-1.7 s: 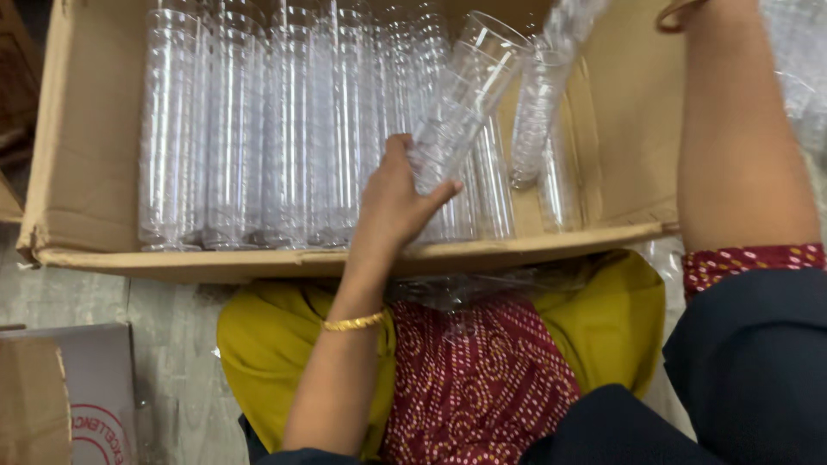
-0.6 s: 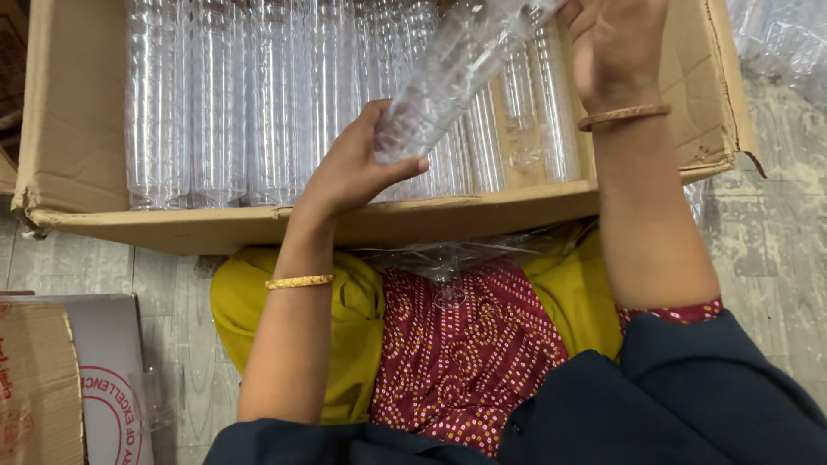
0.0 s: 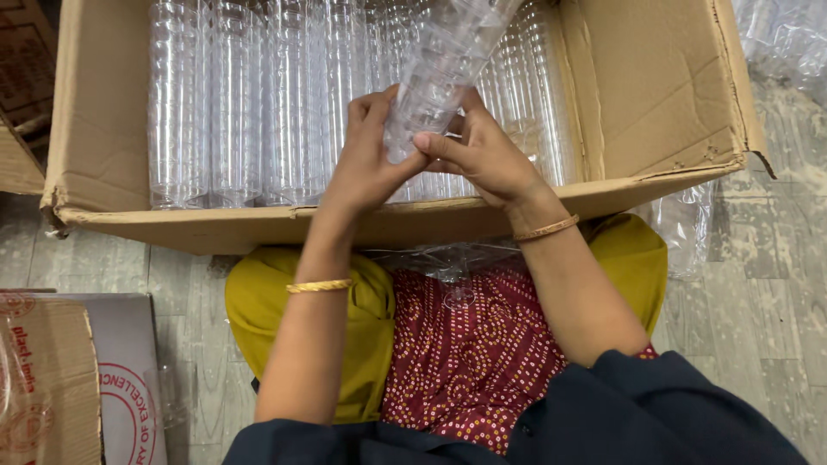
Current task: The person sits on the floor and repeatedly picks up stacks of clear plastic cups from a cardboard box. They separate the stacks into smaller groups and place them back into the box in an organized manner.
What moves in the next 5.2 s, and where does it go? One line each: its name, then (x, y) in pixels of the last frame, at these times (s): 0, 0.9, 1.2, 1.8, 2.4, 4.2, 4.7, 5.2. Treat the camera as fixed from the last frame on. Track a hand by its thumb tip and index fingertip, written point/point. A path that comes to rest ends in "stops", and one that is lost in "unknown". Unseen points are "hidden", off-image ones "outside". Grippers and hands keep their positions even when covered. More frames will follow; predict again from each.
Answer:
stack of clear plastic cups: (446, 65) (406, 46) (411, 51) (429, 49) (441, 53) (501, 71) (351, 55) (231, 90)
stack of clear plastic cups: hidden hidden hidden hidden hidden hidden (655, 59) (598, 69)
left hand: (432, 151)/(396, 86) (434, 135)/(406, 84) (436, 135)/(409, 85) (438, 140)/(403, 76) (438, 150)/(402, 78) (439, 166)/(419, 85) (377, 124)/(315, 71) (259, 144)/(204, 112)
right hand: (419, 138)/(435, 84) (450, 139)/(450, 78) (441, 149)/(442, 78) (464, 60)/outside (480, 28)/outside unknown

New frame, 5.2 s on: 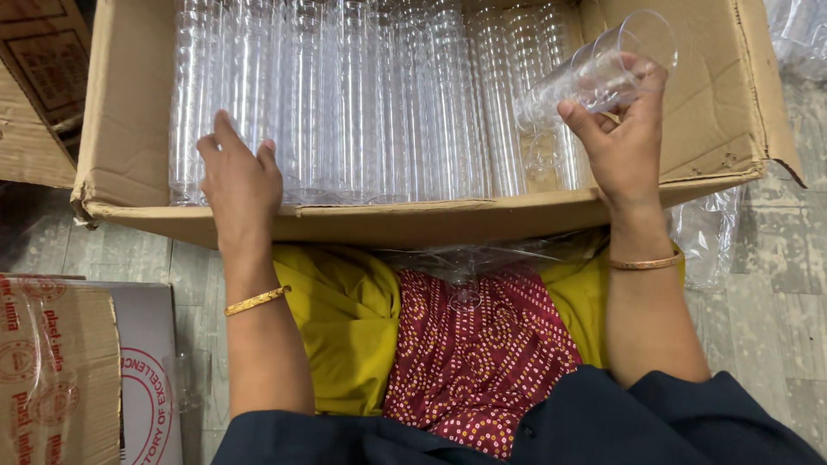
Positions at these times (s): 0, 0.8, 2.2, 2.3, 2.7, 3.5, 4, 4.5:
stack of clear plastic cups: (597, 75) (441, 105) (410, 87) (416, 93) (416, 100) (413, 43) (412, 33) (400, 26)
stack of clear plastic cups: (526, 71) (526, 71) (526, 71) (523, 62) outside hidden hidden hidden
left hand: (264, 146)/(214, 116) (467, 155)/(425, 81) (424, 113)/(387, 75) (429, 116)/(390, 76) (440, 126)/(401, 97) (428, 132)/(391, 99) (423, 125)/(394, 90) (410, 91)/(389, 57)
right hand: (561, 106)/(617, 66) (458, 150)/(458, 105) (496, 92)/(533, 80) (500, 82)/(535, 62) outside (510, 124)/(510, 94) (527, 157)/(523, 119) (456, 170)/(447, 109)

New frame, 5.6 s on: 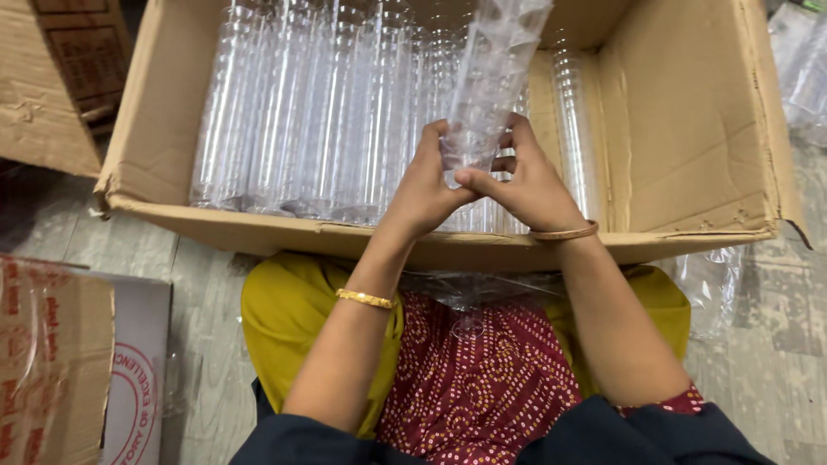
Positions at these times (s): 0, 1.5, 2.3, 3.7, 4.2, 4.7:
stack of clear plastic cups: (491, 84) (474, 85) (496, 88) (567, 112) (219, 84) (182, 70)
stack of clear plastic cups: hidden hidden hidden (824, 88) (557, 148) (549, 156)
left hand: (492, 186)/(452, 122) (468, 175)/(426, 123) (468, 173)/(423, 127) (443, 175)/(423, 108) (254, 141)/(167, 99) (198, 99)/(139, 79)
right hand: (463, 178)/(493, 116) (470, 159)/(475, 125) (520, 88)/(543, 43) outside/(794, 66) (523, 173)/(587, 123) (518, 182)/(581, 130)

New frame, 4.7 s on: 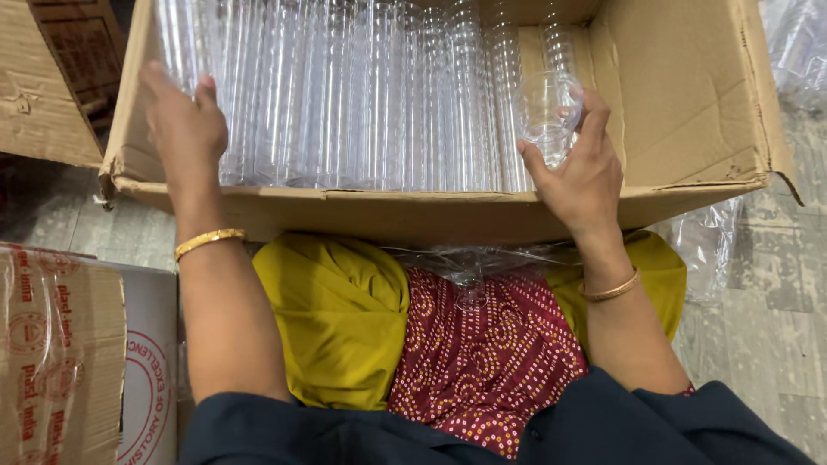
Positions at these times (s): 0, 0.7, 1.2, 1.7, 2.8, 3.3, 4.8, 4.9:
stack of clear plastic cups: (185, 52) (176, 74) stops
stack of clear plastic cups: (549, 116) (546, 115) (426, 113) (416, 97) (440, 104) (437, 32) (451, 0) outside
stack of clear plastic cups: (558, 58) (558, 58) (558, 58) (561, 107) outside hidden hidden hidden
left hand: (207, 76)/(149, 58) (240, 98)/(200, 63) (447, 138)/(414, 106) (442, 124)/(412, 92) (456, 155)/(428, 96) (449, 128)/(419, 103) (438, 113)/(387, 70) (437, 112)/(385, 68)
right hand: (521, 144)/(580, 88) (514, 142)/(571, 90) (483, 133)/(477, 103) (553, 163)/(594, 138) outside (441, 47)/outside (446, 126)/(452, 55) (443, 128)/(446, 59)

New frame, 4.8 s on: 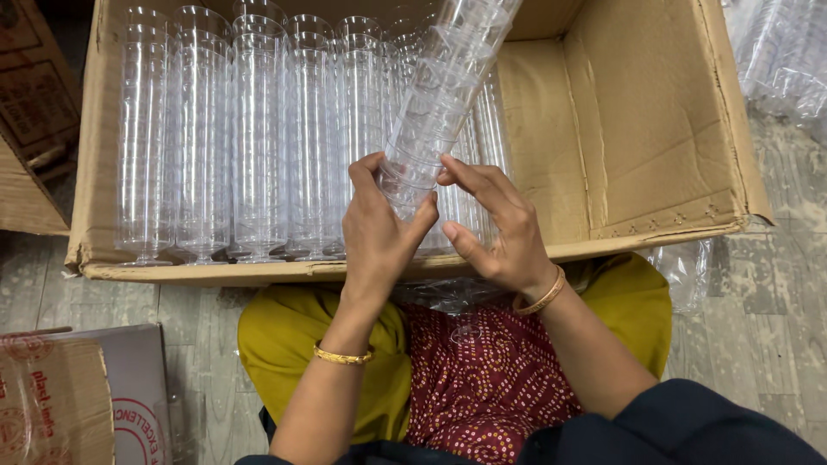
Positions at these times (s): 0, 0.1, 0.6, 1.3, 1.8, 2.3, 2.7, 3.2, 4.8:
stack of clear plastic cups: (442, 101) (439, 100) (442, 104) (467, 111) (464, 112) (397, 152) (172, 103) (200, 138) (200, 138)
stack of clear plastic cups: hidden hidden hidden hidden hidden (567, 44) (571, 94) (475, 104) (419, 91)
left hand: (433, 197)/(378, 157) (432, 197)/(376, 156) (438, 196)/(380, 149) (443, 204)/(390, 158) (399, 216)/(347, 162) (337, 255)/(276, 206) (209, 174)/(121, 149) (424, 199)/(369, 131) (441, 189)/(394, 131)
right hand: (446, 228)/(448, 159) (442, 229)/(442, 162) (454, 192)/(471, 118) (530, 108)/(552, 60) (663, 14)/outside (636, 7)/(562, 11) (487, 163)/(530, 106) (444, 215)/(446, 148) (527, 4)/outside

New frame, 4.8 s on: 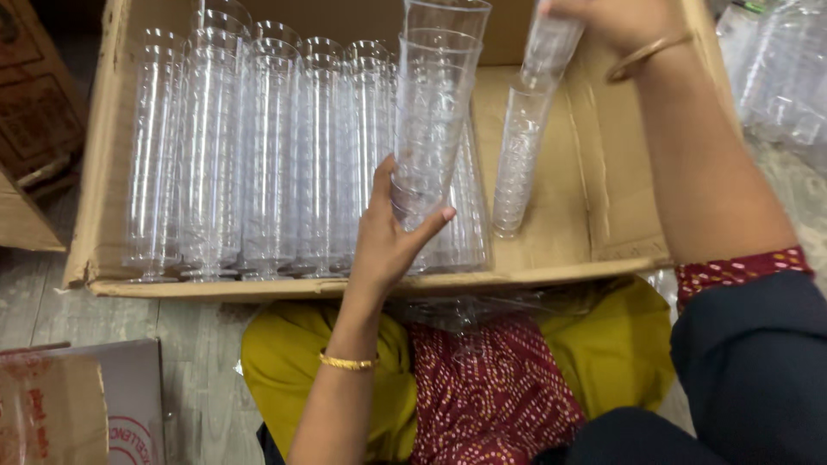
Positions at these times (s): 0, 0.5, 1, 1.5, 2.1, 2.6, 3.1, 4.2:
stack of clear plastic cups: (433, 116) (465, 149) (473, 134) (476, 132) (470, 130) (469, 123) (421, 115) (459, 121)
left hand: (454, 213)/(406, 154) (466, 239)/(421, 168) (450, 239)/(421, 164) (479, 245)/(436, 167) (461, 233)/(420, 158) (454, 222)/(408, 178) (435, 211)/(393, 179) (441, 221)/(398, 181)

